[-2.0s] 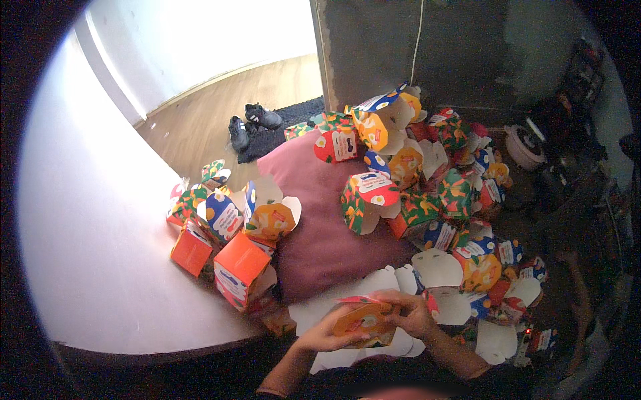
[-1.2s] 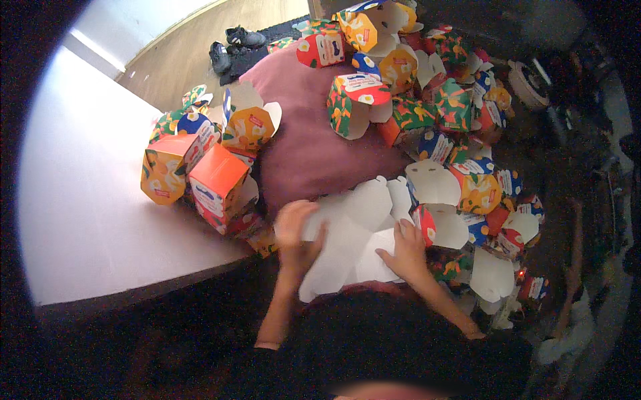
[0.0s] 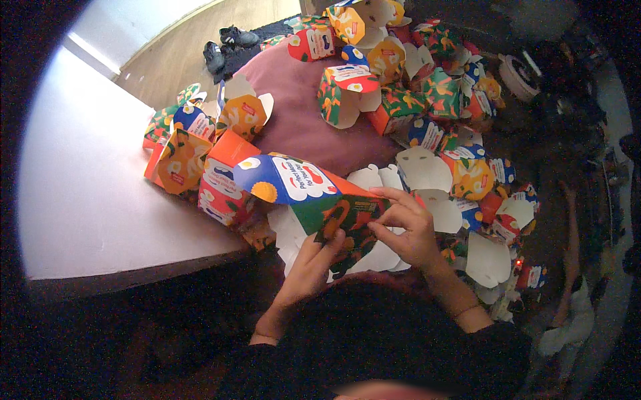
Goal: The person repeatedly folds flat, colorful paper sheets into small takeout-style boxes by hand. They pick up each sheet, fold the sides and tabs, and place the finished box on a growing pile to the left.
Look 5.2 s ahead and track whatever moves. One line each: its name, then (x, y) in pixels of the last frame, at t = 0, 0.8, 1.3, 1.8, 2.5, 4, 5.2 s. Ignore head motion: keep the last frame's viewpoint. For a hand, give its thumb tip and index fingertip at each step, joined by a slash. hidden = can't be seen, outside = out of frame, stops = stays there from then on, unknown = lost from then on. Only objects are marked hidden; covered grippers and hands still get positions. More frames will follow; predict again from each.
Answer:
colorful paper takeout box: (322, 205) (357, 251) (358, 254) (360, 255) (337, 218) (348, 233) (359, 253)
left hand: (341, 229)/(349, 218) (354, 266)/(366, 233) (354, 248)/(357, 230) (353, 251)/(359, 228) (329, 229)/(361, 210) (348, 256)/(354, 223) (361, 267)/(363, 241)
right hand: (372, 231)/(377, 226) (379, 232)/(366, 215) (389, 229)/(380, 218) (393, 238)/(381, 228) (386, 244)/(386, 199) (378, 271)/(375, 190) (387, 246)/(378, 225)

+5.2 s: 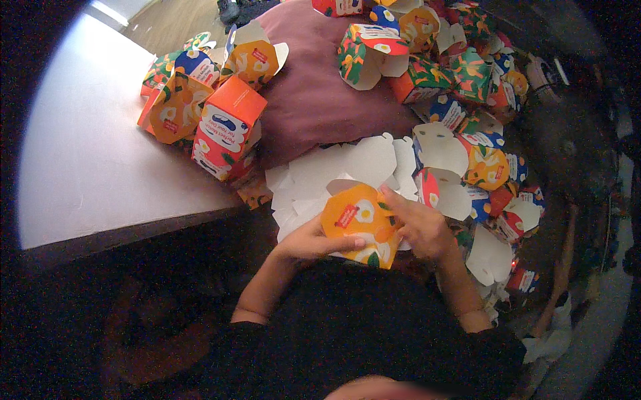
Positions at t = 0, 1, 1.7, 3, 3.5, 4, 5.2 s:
colorful paper takeout box: (361, 225) (147, 77) (144, 75) hidden hidden hidden hidden
colorful paper takeout box: (325, 180) (325, 180) (351, 198) (343, 206) (360, 228) (370, 219) (365, 232)
left hand: (364, 243)/(369, 214) (139, 171)/(107, 179) (346, 216)/(350, 195) (347, 205)/(340, 174) (369, 235)/(379, 229) (370, 230)/(373, 202) (293, 228)/(397, 207)
right hand: (395, 223)/(388, 199) (387, 205)/(403, 172) (378, 208)/(399, 184) (381, 227)/(389, 200) (388, 220)/(381, 196) (406, 182)/(400, 172) (416, 234)/(412, 173)

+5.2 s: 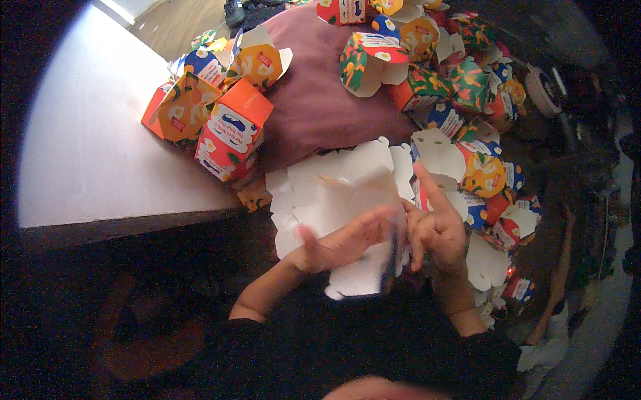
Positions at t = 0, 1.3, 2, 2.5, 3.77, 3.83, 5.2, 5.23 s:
colorful paper takeout box: (363, 232) (350, 186) (374, 246) (363, 238) (202, 145) (163, 150) (212, 253) (212, 253)
colorful paper takeout box: (316, 185) (316, 185) (316, 185) (316, 185) (316, 185) (316, 185) (352, 212) (352, 216)
left hand: (293, 225)/(395, 210) (354, 226)/(360, 196) (373, 236)/(378, 246) (361, 230)/(368, 215) (238, 216)/(193, 194) (179, 213)/(129, 223) (336, 206)/(352, 198) (328, 200)/(355, 200)
right hand: (412, 234)/(409, 176) (391, 239)/(415, 186) (386, 218)/(382, 205) (399, 230)/(386, 214) (417, 210)/(419, 173) (400, 207)/(409, 176) (391, 210)/(385, 202) (392, 211)/(388, 203)

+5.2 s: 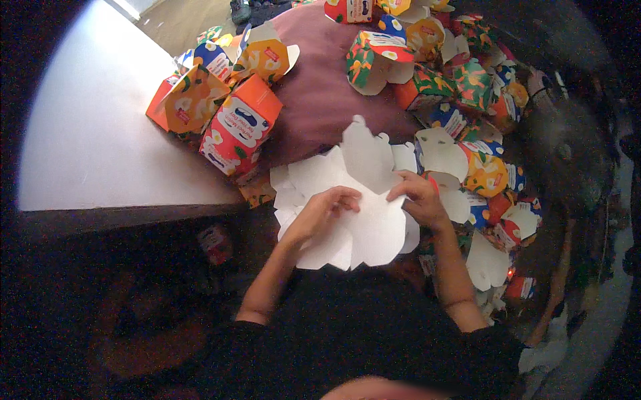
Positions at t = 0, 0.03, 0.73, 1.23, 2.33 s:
colorful paper takeout box: (356, 208) (356, 212) (359, 178) (353, 192) (375, 236)
left hand: (340, 201)/(356, 194) (333, 194)/(359, 196) (360, 207)/(373, 203) (356, 200)/(368, 191) (380, 226)/(387, 215)
right hand: (395, 206)/(389, 198) (396, 207)/(392, 199) (391, 214)/(400, 206) (384, 217)/(398, 191) (414, 216)/(411, 201)

